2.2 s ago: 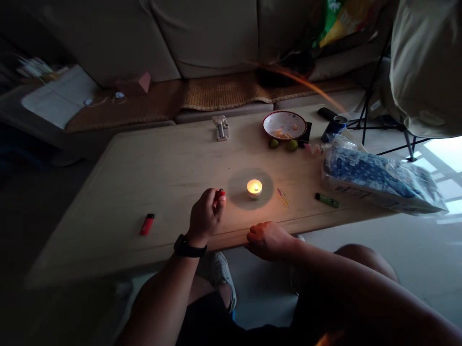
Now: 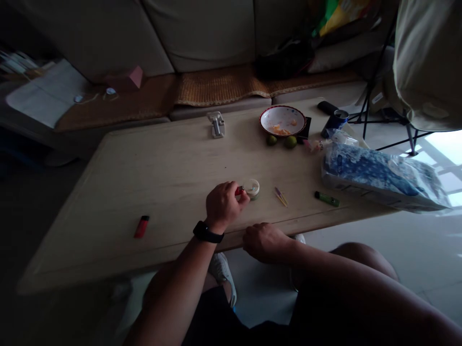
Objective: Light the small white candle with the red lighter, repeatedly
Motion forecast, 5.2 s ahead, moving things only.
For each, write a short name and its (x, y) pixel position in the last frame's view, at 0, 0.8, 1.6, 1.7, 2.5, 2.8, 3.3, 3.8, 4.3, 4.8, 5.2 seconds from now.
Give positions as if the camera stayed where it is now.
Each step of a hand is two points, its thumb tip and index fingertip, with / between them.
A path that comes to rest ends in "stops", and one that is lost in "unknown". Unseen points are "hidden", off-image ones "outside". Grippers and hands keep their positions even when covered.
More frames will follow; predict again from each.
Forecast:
red lighter: (239, 191) (244, 190) (239, 194) (241, 194) (244, 191) (244, 190) (245, 192) (219, 189) (199, 196) (202, 196) (204, 197)
left hand: (243, 192)/(239, 194) (250, 191)/(243, 193) (247, 195)/(238, 197) (247, 194)/(239, 198) (245, 191)/(241, 193) (247, 190)/(241, 193) (248, 192)/(241, 193) (223, 191)/(219, 195) (208, 196)/(202, 199) (211, 196)/(205, 200) (212, 197)/(206, 200)

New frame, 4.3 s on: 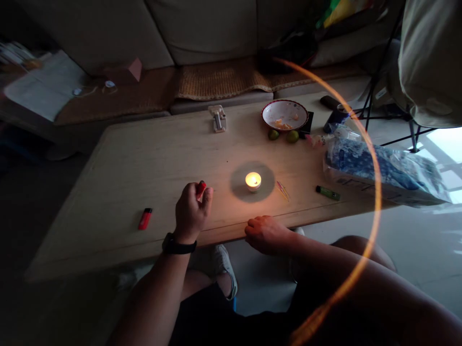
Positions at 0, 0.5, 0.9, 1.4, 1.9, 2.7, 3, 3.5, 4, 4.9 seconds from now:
red lighter: (201, 189) (204, 190) (206, 190) (221, 190) (244, 186) (244, 184) (223, 179) (190, 186) (190, 187) (197, 187)
left hand: (210, 189)/(204, 192) (213, 189)/(207, 193) (214, 190)/(208, 194) (228, 190)/(222, 193) (248, 186)/(242, 190) (248, 184)/(241, 186) (226, 183)/(225, 184) (193, 187)/(192, 195) (195, 187)/(192, 196) (199, 187)/(198, 195)

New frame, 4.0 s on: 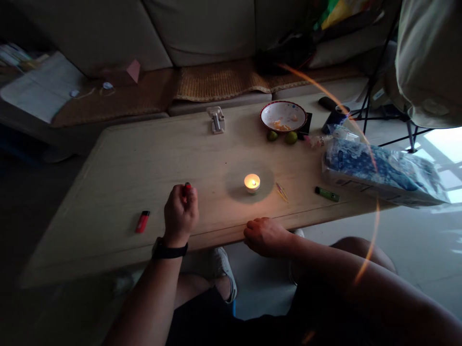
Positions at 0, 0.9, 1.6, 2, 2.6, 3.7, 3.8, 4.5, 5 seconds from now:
red lighter: (188, 189) (195, 189) (224, 190) (238, 188) (244, 187) (216, 184) (209, 186) (195, 190) (194, 190)
left hand: (193, 190)/(190, 198) (198, 189)/(196, 198) (232, 189)/(225, 194) (243, 187)/(236, 192) (247, 187)/(242, 189) (220, 188)/(219, 189) (213, 189)/(212, 188) (199, 191)/(197, 196) (198, 191)/(196, 195)

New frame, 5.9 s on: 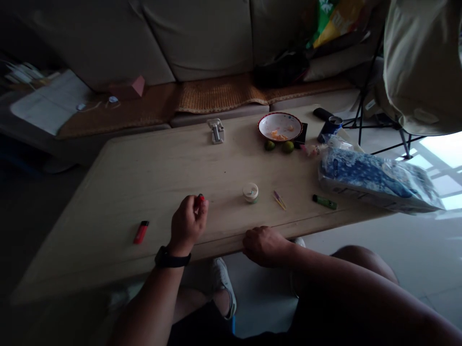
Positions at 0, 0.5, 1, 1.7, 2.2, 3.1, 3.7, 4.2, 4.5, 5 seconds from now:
red lighter: (200, 201) (223, 201) (241, 196) (244, 196) (212, 191) (196, 197) (197, 197) (198, 197) (205, 199) (232, 198)
left hand: (205, 202)/(201, 205) (230, 200)/(224, 204) (244, 196)/(240, 200) (246, 197)/(242, 198) (216, 193)/(214, 195) (204, 197)/(198, 203) (206, 197)/(200, 203) (207, 198)/(200, 205) (211, 198)/(205, 207) (239, 198)/(232, 202)

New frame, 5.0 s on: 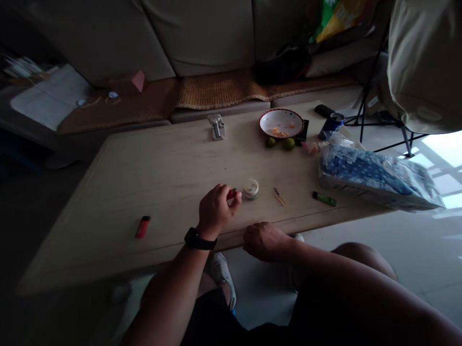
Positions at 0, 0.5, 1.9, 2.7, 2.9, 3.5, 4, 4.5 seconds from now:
red lighter: (232, 194) (243, 192) (242, 192) (242, 192) (234, 191) (203, 191) stops
left hand: (239, 194)/(232, 198) (246, 192)/(242, 195) (246, 193)/(240, 196) (247, 194)/(240, 195) (238, 192)/(234, 195) (209, 191)/(204, 197) (212, 193)/(206, 198) (213, 193)/(206, 198)

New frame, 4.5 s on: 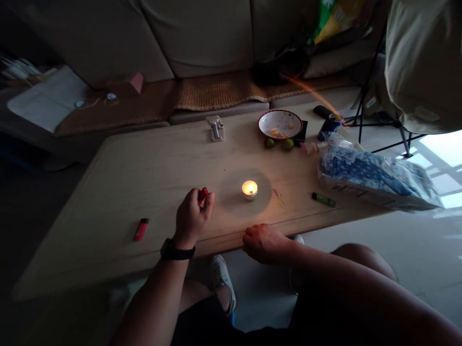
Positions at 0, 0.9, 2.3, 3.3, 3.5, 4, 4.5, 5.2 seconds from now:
red lighter: (203, 194) (227, 198) (215, 187) (190, 193) (191, 193) (201, 194) (223, 196) (243, 194)
left hand: (212, 195)/(205, 200) (234, 196)/(227, 201) (219, 190)/(218, 191) (199, 193)/(194, 198) (200, 193)/(194, 198) (208, 194)/(203, 201) (229, 195)/(224, 200) (244, 195)/(241, 197)

